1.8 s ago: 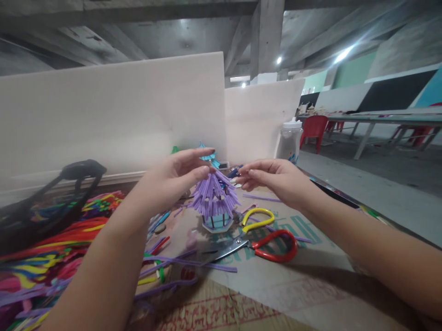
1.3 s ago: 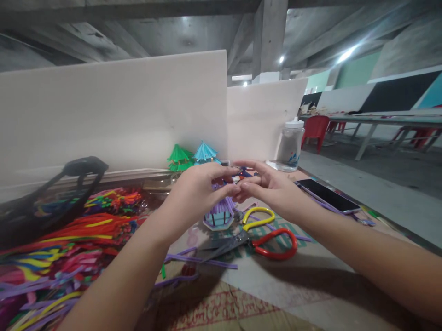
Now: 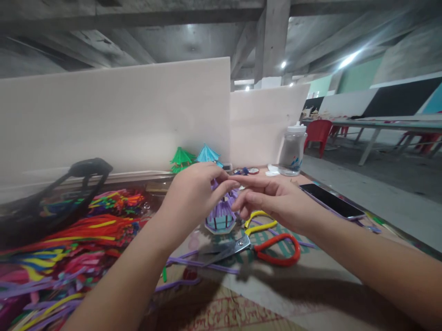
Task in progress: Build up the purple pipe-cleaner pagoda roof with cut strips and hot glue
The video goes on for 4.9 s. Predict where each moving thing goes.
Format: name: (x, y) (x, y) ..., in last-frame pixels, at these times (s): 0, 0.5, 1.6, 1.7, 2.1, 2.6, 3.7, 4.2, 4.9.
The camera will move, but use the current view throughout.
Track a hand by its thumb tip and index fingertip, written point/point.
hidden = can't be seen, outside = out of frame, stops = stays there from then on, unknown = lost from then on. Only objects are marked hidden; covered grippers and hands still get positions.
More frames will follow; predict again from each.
purple pipe-cleaner pagoda: (222, 208) (222, 208) (222, 208) (222, 208) (222, 208) (222, 208) (218, 199) (214, 202) (215, 203)
left hand: (233, 182)/(227, 185) (224, 182)/(219, 189) (223, 175)/(223, 177) (223, 174)/(221, 178) (213, 168)/(213, 172) (223, 182)/(224, 184) (212, 167)/(213, 161) (217, 171)/(220, 172) (214, 170)/(215, 167)
right hand: (242, 195)/(226, 181) (236, 211)/(222, 177) (247, 201)/(222, 176) (247, 204)/(223, 176) (245, 195)/(223, 175) (245, 199)/(222, 178) (240, 194)/(230, 184) (231, 206)/(217, 193) (230, 227)/(234, 228)

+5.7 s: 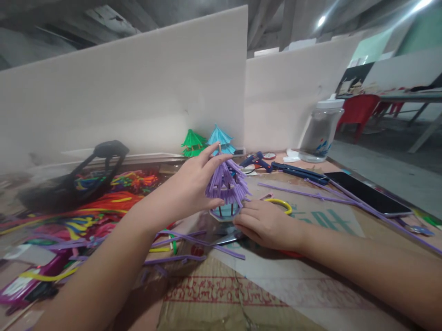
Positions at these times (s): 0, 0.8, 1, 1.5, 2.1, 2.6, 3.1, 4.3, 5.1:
left hand: (220, 201)/(230, 157) (219, 198)/(228, 161) (227, 198)/(229, 149) (226, 175)/(226, 156) (221, 165)/(224, 156) (220, 163)/(224, 155) (221, 166)/(222, 156) (236, 179)/(235, 173) (213, 160)/(213, 163)
right hand: (238, 225)/(237, 227) (238, 224)/(237, 226) (238, 224)/(238, 226) (237, 225)/(238, 226) (238, 225)/(242, 228) (243, 223)/(244, 229) (244, 219)/(241, 221) (253, 194)/(234, 180) (254, 198)/(235, 172)

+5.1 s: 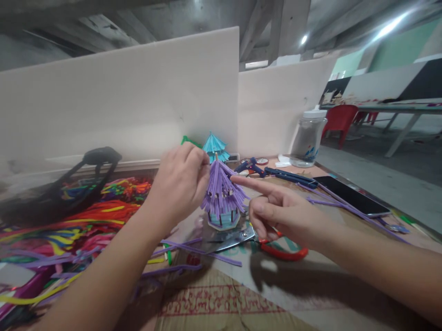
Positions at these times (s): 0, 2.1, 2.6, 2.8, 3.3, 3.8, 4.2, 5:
scissors with red and yellow handles: (256, 234) (291, 203) (282, 204) (279, 204) (271, 205) (269, 209) (269, 209) (263, 236)
left hand: (209, 167)/(209, 170) (214, 203)/(216, 151) (212, 201)/(219, 152) (213, 201)/(220, 151) (213, 199)/(221, 152) (215, 201)/(222, 153) (212, 199)/(222, 153) (216, 204)/(219, 151)
right hand: (249, 204)/(230, 178) (301, 222)/(278, 205) unknown

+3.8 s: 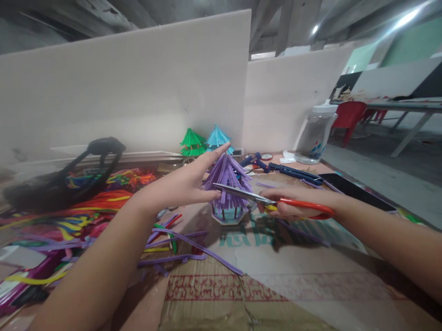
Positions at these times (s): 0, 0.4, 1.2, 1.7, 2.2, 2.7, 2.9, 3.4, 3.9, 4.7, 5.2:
scissors with red and yellow handles: (275, 203) (275, 203) (267, 229) (262, 228) stops
left hand: (221, 193)/(230, 146) (219, 192)/(230, 145) (222, 197)/(226, 143) (230, 193)/(231, 144) (229, 191)/(230, 143) (226, 184)/(223, 139) (221, 172)/(219, 136) (222, 172)/(220, 135) (210, 162)/(213, 144) (190, 192)/(192, 193) (184, 194)/(186, 194)
right hand: (272, 208)/(258, 209) (266, 216)/(266, 213) (276, 239)/(263, 227) (271, 233)/(258, 224) (272, 233)/(257, 224) (274, 231)/(254, 219) (277, 204)/(268, 201) (284, 184)/(280, 185) (273, 187)/(273, 190) (269, 186)/(272, 188) (268, 187)/(271, 189)

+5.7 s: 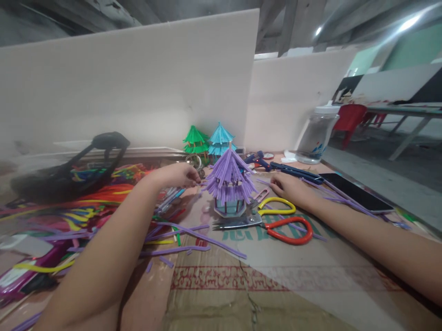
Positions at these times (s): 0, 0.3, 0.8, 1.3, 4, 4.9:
short purple pipe-cleaner strip: hidden hidden hidden (272, 163) (277, 237) (230, 169)
left hand: (195, 186)/(198, 186) (193, 188)/(192, 191) (196, 194)/(192, 196) (216, 160)/(220, 157) (230, 138)/(230, 139) (227, 145)/(223, 150)
right hand: (271, 184)/(274, 187) (271, 185)/(273, 187) (270, 184)/(273, 187) (275, 165)/(272, 165) (301, 246)/(287, 252) (231, 186)/(236, 192)

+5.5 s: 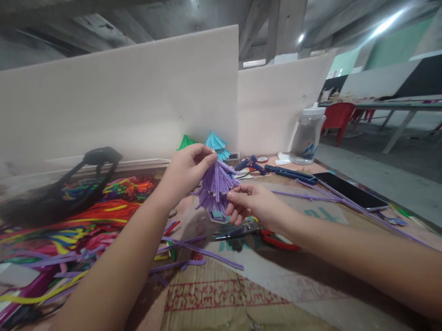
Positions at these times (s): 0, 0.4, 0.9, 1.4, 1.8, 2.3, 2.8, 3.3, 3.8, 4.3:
left hand: (218, 156)/(216, 160) (216, 156)/(215, 160) (216, 156)/(216, 161) (218, 157)/(217, 161) (218, 156)/(217, 160) (218, 156)/(218, 161) (224, 163)/(220, 162) (225, 176)/(224, 161) (224, 178)/(226, 161) (224, 179)/(227, 162)

